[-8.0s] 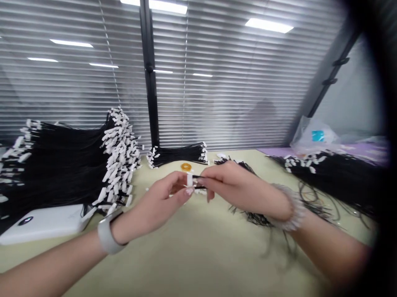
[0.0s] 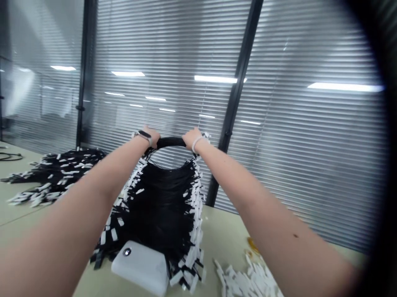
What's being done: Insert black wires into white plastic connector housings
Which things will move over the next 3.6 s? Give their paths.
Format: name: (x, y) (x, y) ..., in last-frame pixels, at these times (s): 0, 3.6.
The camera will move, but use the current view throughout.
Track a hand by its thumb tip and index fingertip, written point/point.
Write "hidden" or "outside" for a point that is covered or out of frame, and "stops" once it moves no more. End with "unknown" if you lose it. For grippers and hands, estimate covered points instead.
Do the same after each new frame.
right hand: (185, 145)/(185, 140) outside

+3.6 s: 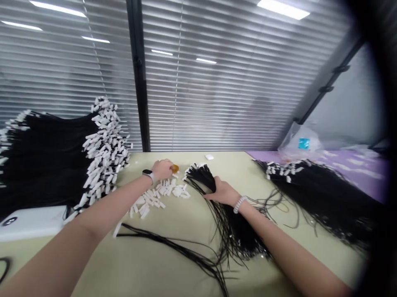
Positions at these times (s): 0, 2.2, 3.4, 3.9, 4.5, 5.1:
black wire bundle with white connectors on one end: (225, 206) (172, 142) (204, 118) (171, 162) (170, 182) (171, 186)
pile of white connector housings: (160, 193) (160, 193) (162, 192) (162, 195) (163, 205) (157, 208)
black wire harness with loose ends: (174, 243) (174, 243) (174, 243) (174, 243) (174, 243) (182, 256)
right hand: (207, 195)/(213, 184) (169, 146)/(170, 140) (197, 122)/(198, 115) (167, 165)/(167, 161) (158, 187)/(159, 169) (182, 252)/(174, 233)

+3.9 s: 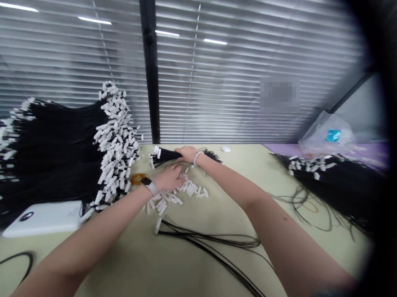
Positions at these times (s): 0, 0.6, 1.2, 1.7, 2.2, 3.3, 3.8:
black wire bundle with white connectors on one end: (184, 155) (185, 177) (188, 182) stops
pile of white connector housings: (177, 191) (182, 203) (177, 207) stops
black wire harness with loose ends: (208, 243) (208, 243) (217, 267) (209, 258) (208, 263) outside outside
single white connector housing: hidden hidden hidden hidden hidden (174, 211) (187, 269)
left hand: (188, 179)/(188, 169) (182, 213)/(190, 198) (166, 246)/(176, 217) (164, 235)/(161, 225) (168, 244)/(167, 242) (177, 256)/(177, 261) (189, 276)/(184, 277)
right hand: (179, 158)/(179, 154) (174, 183)/(173, 163) (207, 255)/(196, 233) (202, 244)/(195, 233) (196, 229)/(196, 229) (177, 215)/(173, 208) (185, 270)/(190, 262)

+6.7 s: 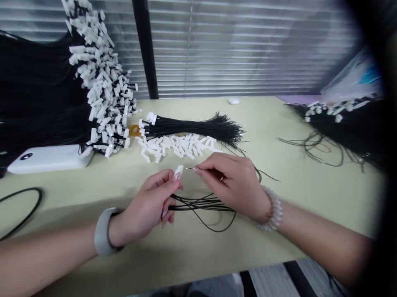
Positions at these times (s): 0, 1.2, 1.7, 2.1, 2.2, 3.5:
black wire harness with loose ends: (214, 203) (211, 206) (215, 194) (213, 206) (214, 207) (217, 210)
single white connector housing: (179, 172) (180, 178) (166, 162) (167, 159) (168, 159) (179, 166)
left hand: (179, 176)/(178, 187) (184, 183)/(178, 196) (171, 167)/(170, 177) (167, 162)/(170, 171) (168, 161)/(170, 171) (181, 172)/(183, 183)
right hand: (202, 172)/(200, 173) (200, 179)/(192, 177) (215, 160)/(214, 171) unknown

